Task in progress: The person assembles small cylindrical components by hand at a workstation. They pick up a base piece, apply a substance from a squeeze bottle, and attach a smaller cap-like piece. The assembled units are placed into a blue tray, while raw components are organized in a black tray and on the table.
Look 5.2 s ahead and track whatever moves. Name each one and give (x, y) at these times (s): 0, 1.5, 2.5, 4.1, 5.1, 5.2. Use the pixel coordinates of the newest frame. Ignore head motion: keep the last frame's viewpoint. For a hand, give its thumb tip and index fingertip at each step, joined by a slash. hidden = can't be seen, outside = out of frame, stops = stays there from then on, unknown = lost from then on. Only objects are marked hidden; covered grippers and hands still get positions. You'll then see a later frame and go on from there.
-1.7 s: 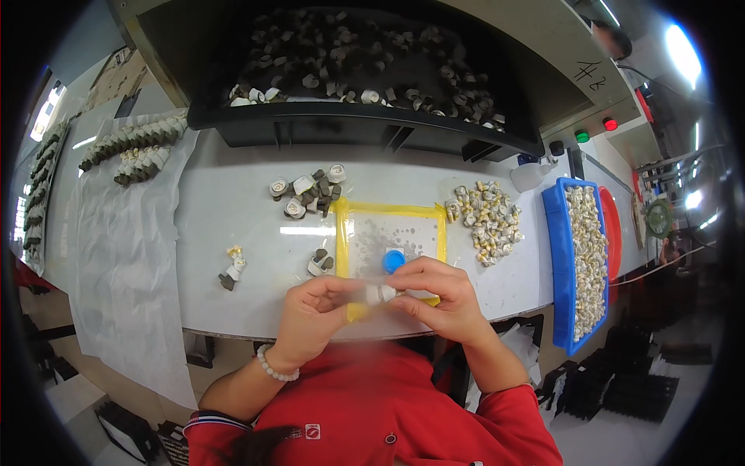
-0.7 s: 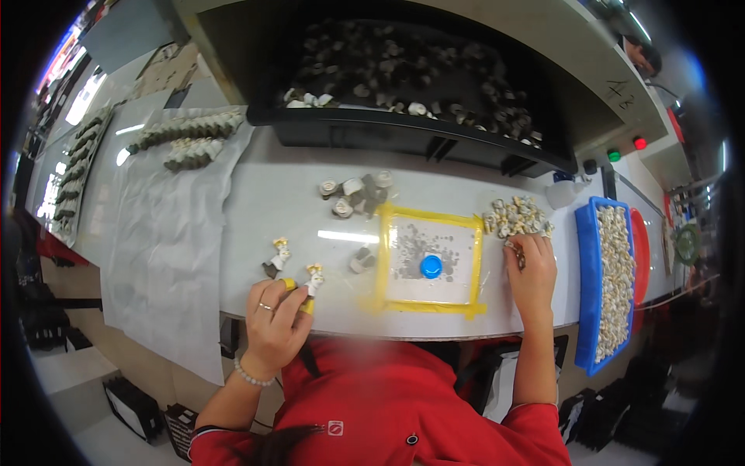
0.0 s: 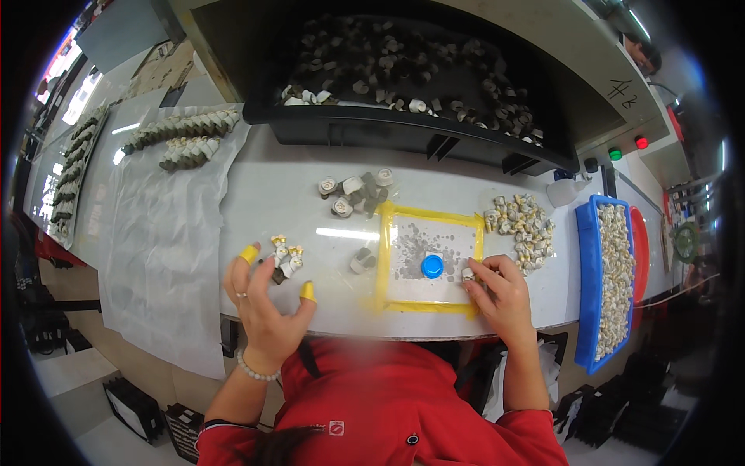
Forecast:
olive and white figurine legs: (362, 260) (401, 293) (401, 298) hidden (301, 287) (301, 287)
white and gold figurine torso: (469, 275) (442, 267) (421, 298) hidden hidden hidden
olive and white figurine legs: (342, 206) (342, 206) (342, 206) (343, 206) (371, 273) (373, 273)
white and gold figurine torso: hidden hidden hidden (477, 271) (439, 266) (439, 265)
left hand: (301, 287)/(285, 263) (393, 311)/(393, 285) (396, 310)/(402, 292) (340, 249)/(339, 219) (359, 289)/(371, 263) (360, 289)/(373, 263)
right hand: (473, 282)/(474, 263) (445, 272)/(441, 256) (426, 307)/(420, 287) (480, 279)/(486, 265) (447, 275)/(442, 260) (446, 274)/(440, 259)

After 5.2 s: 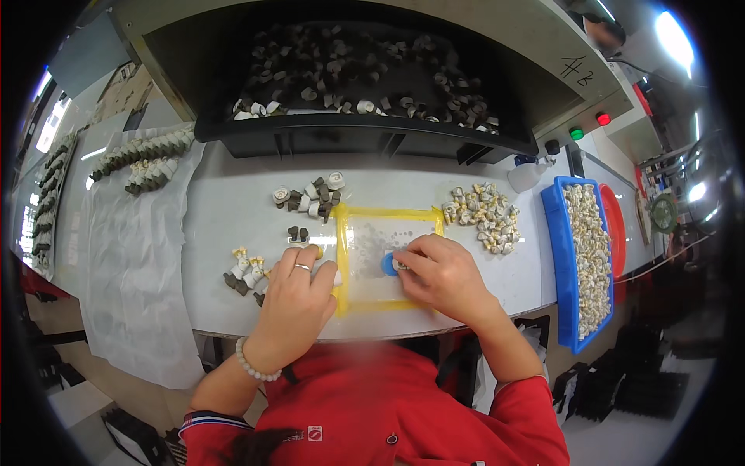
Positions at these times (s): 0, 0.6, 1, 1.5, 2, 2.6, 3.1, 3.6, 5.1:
small white and olive figurine: (237, 268) (237, 268) (237, 268) (237, 268) (237, 268) (237, 268) (245, 263) (251, 295) hidden
small white and olive figurine: (251, 276) (251, 276) (251, 276) (251, 276) (251, 276) (251, 276) (259, 271) (265, 305) hidden
olive and white figurine legs: (261, 297) (261, 297) (261, 297) (261, 297) (261, 297) (261, 297) (260, 291) (259, 327) hidden
white and gold figurine torso: hidden (273, 279) (273, 279) (273, 279) (273, 279) (272, 279) (273, 274) (281, 309) hidden
olive and white figurine legs: (334, 277) (367, 294) (368, 297) (366, 308) (284, 301) (278, 304) (277, 299) (286, 332) hidden
white and gold figurine torso: (400, 263) (404, 277) (391, 291) (384, 305) (295, 291) (287, 290) (288, 285) (297, 318) hidden
left hand: (324, 295)/(333, 268) (365, 311)/(361, 284) (364, 313)/(364, 289) (367, 321)/(370, 302) (290, 326)/(288, 313) (289, 310)/(256, 287) (276, 305)/(255, 279) (290, 335)/(262, 310) (111, 188)/(102, 179)
right hand: (409, 271)/(401, 257) (409, 287)/(400, 266) (397, 299)/(384, 279) (394, 311)/(381, 291) (412, 304)/(404, 287) (423, 305)/(416, 289) stops

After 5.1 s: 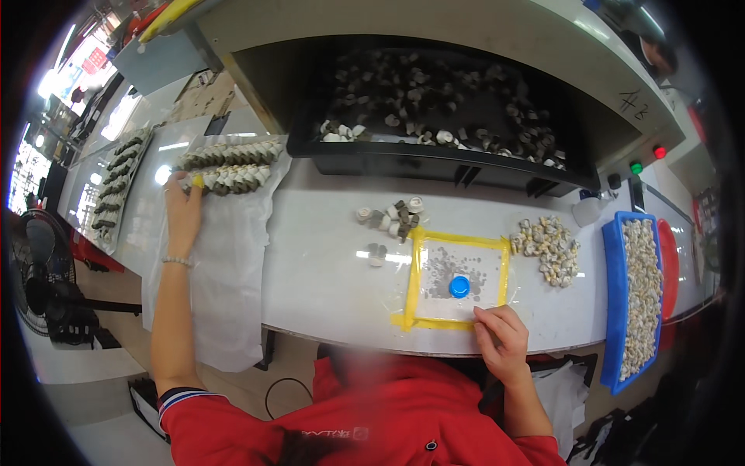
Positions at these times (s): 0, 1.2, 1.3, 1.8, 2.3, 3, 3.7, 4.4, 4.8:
olive and white figurine legs: (377, 254) (425, 304) (430, 305) (436, 307) (436, 307) (437, 308) (352, 285) (338, 276) (338, 276)
white and gold figurine torso: hidden (504, 286) (499, 288) (475, 289) (466, 285) (454, 308) (359, 273) (344, 260) (344, 260)
olive and white figurine legs: hidden hidden hidden hidden hidden hidden hidden (382, 233) (384, 249)
white and gold figurine torso: hidden hidden hidden hidden hidden hidden (529, 249) (503, 285) (476, 287)
left hand: (195, 182)/(186, 172) (422, 316)/(424, 293) (425, 318)/(426, 295) (428, 322)/(428, 297) (430, 324)/(429, 301) (429, 323)/(434, 304) (341, 302)/(344, 284) (397, 259)/(401, 238) (392, 273)/(397, 250)
right hand: (479, 325)/(479, 312) (495, 300)/(495, 284) (496, 303)/(495, 288) (478, 297)/(476, 282) (476, 294)/(469, 278) (463, 320)/(457, 301) (526, 257)/(529, 241) (508, 295)/(504, 279) (483, 295)/(477, 279)

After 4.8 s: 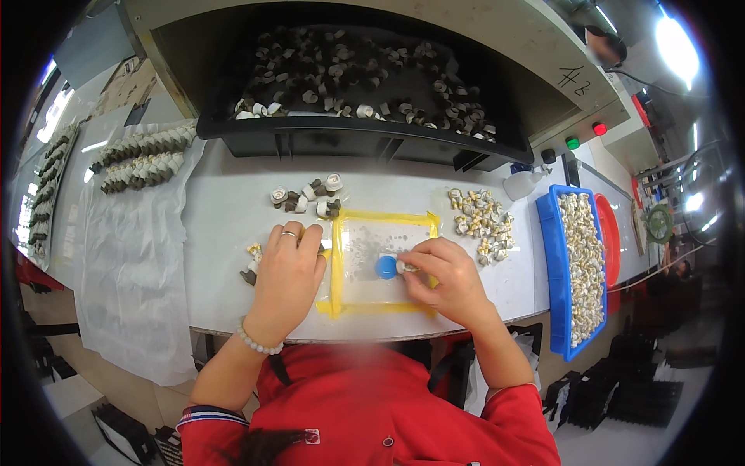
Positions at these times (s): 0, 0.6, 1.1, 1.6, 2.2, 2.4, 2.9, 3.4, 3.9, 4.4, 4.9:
olive and white figurine legs: (302, 234) (354, 293) (367, 295) (366, 304) (268, 283) (264, 282) (254, 278) stops
white and gold figurine torso: (405, 267) (395, 266) (389, 288) (382, 302) (274, 268) (265, 261) stops
olive and white figurine legs: (328, 210) (328, 210) (328, 210) (328, 210) (328, 210) (328, 210) (331, 213) (345, 293) (360, 291) (365, 294) (366, 304)
white and gold figurine torso: hidden hidden hidden hidden (462, 225) (458, 232) (434, 251) (393, 265) (399, 268) (390, 292) (384, 303)
left hand: (313, 259)/(315, 234) (351, 301)/(357, 279) (356, 302)/(361, 285) (358, 308)/(366, 293) (260, 302)/(266, 281) (274, 287)/(276, 257) (322, 237)/(330, 218) (348, 308)/(351, 279) (362, 307)/(362, 279) (359, 308)/(362, 282) (361, 318)/(365, 297)
right hand: (413, 274)/(405, 258) (407, 273)/(397, 257) (395, 297)/(385, 274) (392, 308)/(379, 291) (473, 234)/(465, 223) (466, 240)/(460, 228) (440, 261)/(434, 247) (404, 273)/(394, 262) (407, 277)/(395, 255) (393, 299)/(383, 276) (390, 308)/(377, 288)

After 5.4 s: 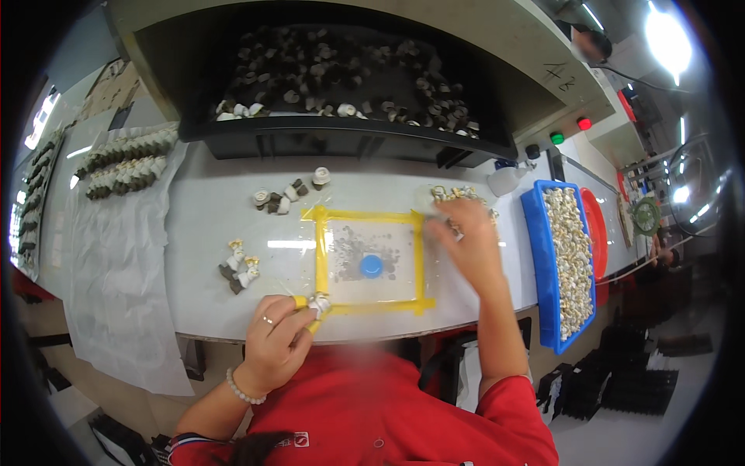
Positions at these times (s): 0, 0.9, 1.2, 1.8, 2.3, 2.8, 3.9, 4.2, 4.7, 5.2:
olive and white figurine legs: (310, 310) (252, 289) stops
white and gold figurine torso: (320, 303) (267, 275) (267, 275) (267, 275) (267, 275) (267, 275) (267, 275) (267, 275) (265, 271) (264, 269)
olive and white figurine legs: (261, 199) (258, 199) (268, 216) (261, 222) (344, 293) (350, 294) (282, 306) (275, 303) (267, 299) (264, 295)
white and gold figurine torso: hidden (410, 255) (410, 262) (380, 266) (387, 269) (373, 289) (294, 291) (287, 289) (281, 286) (279, 282)
left hand: (306, 329)/(313, 312) (251, 210)/(258, 192) (259, 226)/(267, 206) (262, 233)/(261, 209) (339, 307)/(337, 283) (343, 307)/(347, 288) (282, 326)/(277, 307) (276, 316)/(268, 299) (281, 302)/(244, 267) (279, 304)/(238, 260)
right hand: (435, 224)/(441, 208) (422, 270)/(413, 254) (419, 272)/(416, 256) (392, 274)/(382, 262) (394, 277)/(384, 259) (380, 297)/(370, 277) (425, 296)/(422, 282) stops

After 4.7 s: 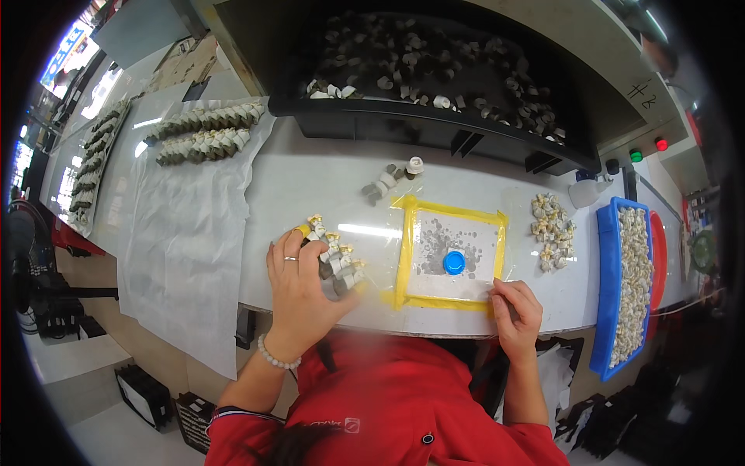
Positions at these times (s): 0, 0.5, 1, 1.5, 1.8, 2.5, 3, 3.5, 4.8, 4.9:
left hand: (354, 286)/(323, 247) (352, 288)/(318, 240) (350, 291)/(319, 244) (346, 285)/(329, 248) (342, 283)/(334, 251) (171, 206)/(149, 191) (162, 153)/(147, 154) (152, 154)/(148, 155) (158, 156)/(155, 147) (157, 156)/(152, 146)

